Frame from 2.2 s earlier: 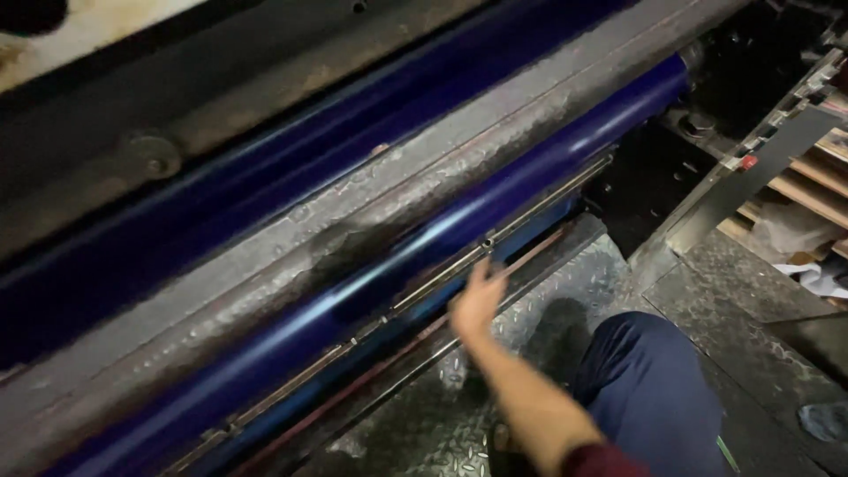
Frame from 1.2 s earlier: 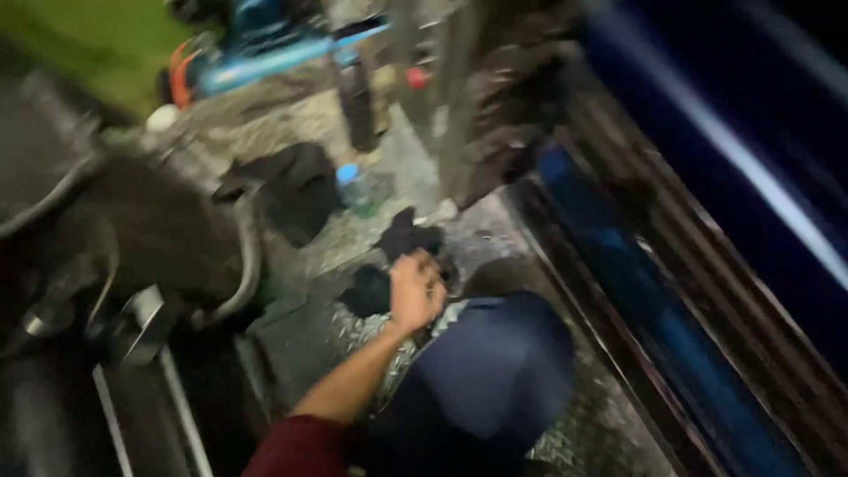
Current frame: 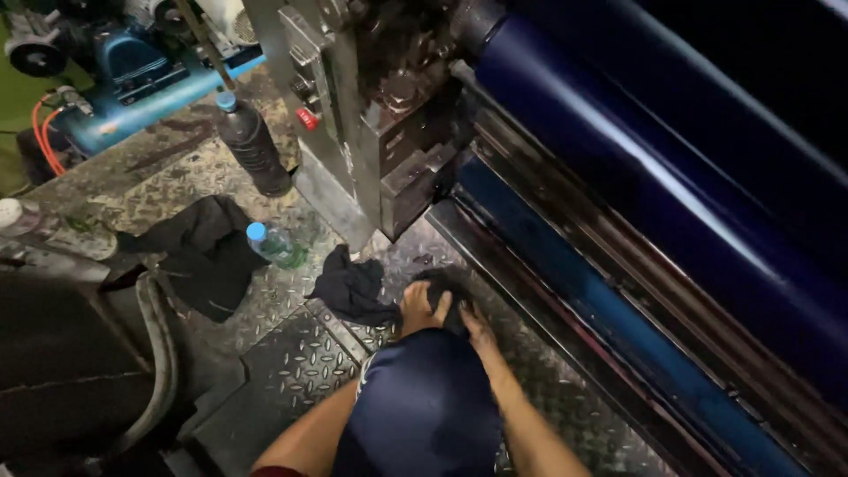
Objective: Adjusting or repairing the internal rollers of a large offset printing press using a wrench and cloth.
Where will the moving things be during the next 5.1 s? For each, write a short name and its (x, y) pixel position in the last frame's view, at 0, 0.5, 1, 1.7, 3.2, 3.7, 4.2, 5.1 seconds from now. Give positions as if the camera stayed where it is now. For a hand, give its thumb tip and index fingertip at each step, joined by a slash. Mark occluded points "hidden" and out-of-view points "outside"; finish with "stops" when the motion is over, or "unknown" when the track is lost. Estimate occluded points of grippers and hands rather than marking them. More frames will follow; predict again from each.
dark wiping cloth: (444, 295) (590, 312) (466, 197) (481, 212) (500, 222) (647, 374) (490, 237) (579, 320)
left hand: (445, 294)/(431, 280) (391, 159)/(315, 139) (378, 140)/(294, 139) (382, 131)/(301, 131) (401, 147)/(321, 144) (400, 151)/(322, 148) (409, 154)/(329, 147) (410, 146)/(329, 143)
right hand: (464, 320)/(459, 302) (589, 336)/(574, 304) (470, 231)/(459, 202) (491, 239)/(490, 211) (502, 248)/(498, 224) (642, 388)/(644, 349) (508, 268)/(505, 240) (585, 343)/(590, 312)

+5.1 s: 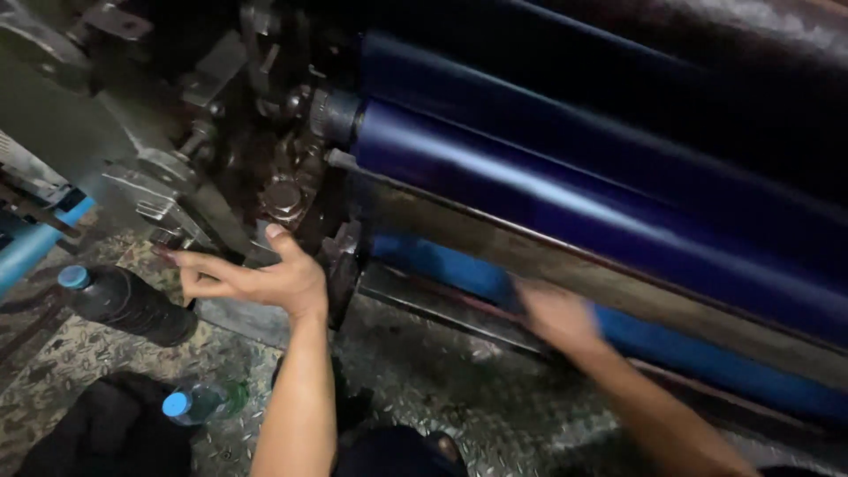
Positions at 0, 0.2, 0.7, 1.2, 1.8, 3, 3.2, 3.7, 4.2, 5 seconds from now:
dark wiping cloth: (518, 297) (595, 318) (438, 266) (406, 252) (563, 315) (445, 264) (634, 329) (385, 236) (498, 275) (554, 306)
right hand: (531, 313)/(524, 282) (589, 328)/(587, 291) (464, 284)/(455, 254) (419, 266)/(411, 245) (568, 328)/(577, 291) (468, 277)/(451, 250) (617, 337)/(616, 299) (405, 248)/(394, 228) (499, 281)/(502, 262) (555, 319)/(567, 290)

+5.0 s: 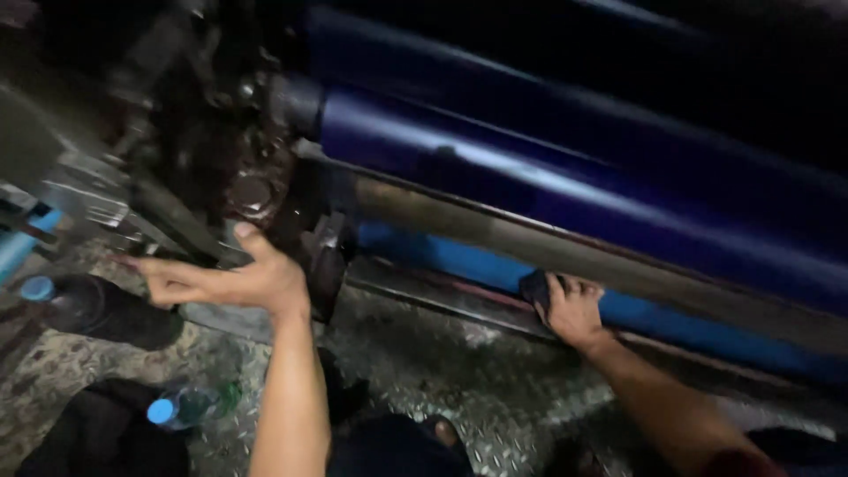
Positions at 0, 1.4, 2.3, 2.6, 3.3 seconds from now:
dark wiping cloth: (538, 290) (350, 229) (343, 228) (595, 283) (589, 293)
left hand: (231, 227)/(126, 270) (214, 237)/(106, 284) (220, 231)/(109, 285) (212, 233)/(105, 287) (220, 234)/(116, 283)
right hand: (540, 302)/(550, 273) (371, 235)/(360, 213) (385, 246)/(369, 220) (588, 301)/(593, 258) (580, 308)/(587, 275)

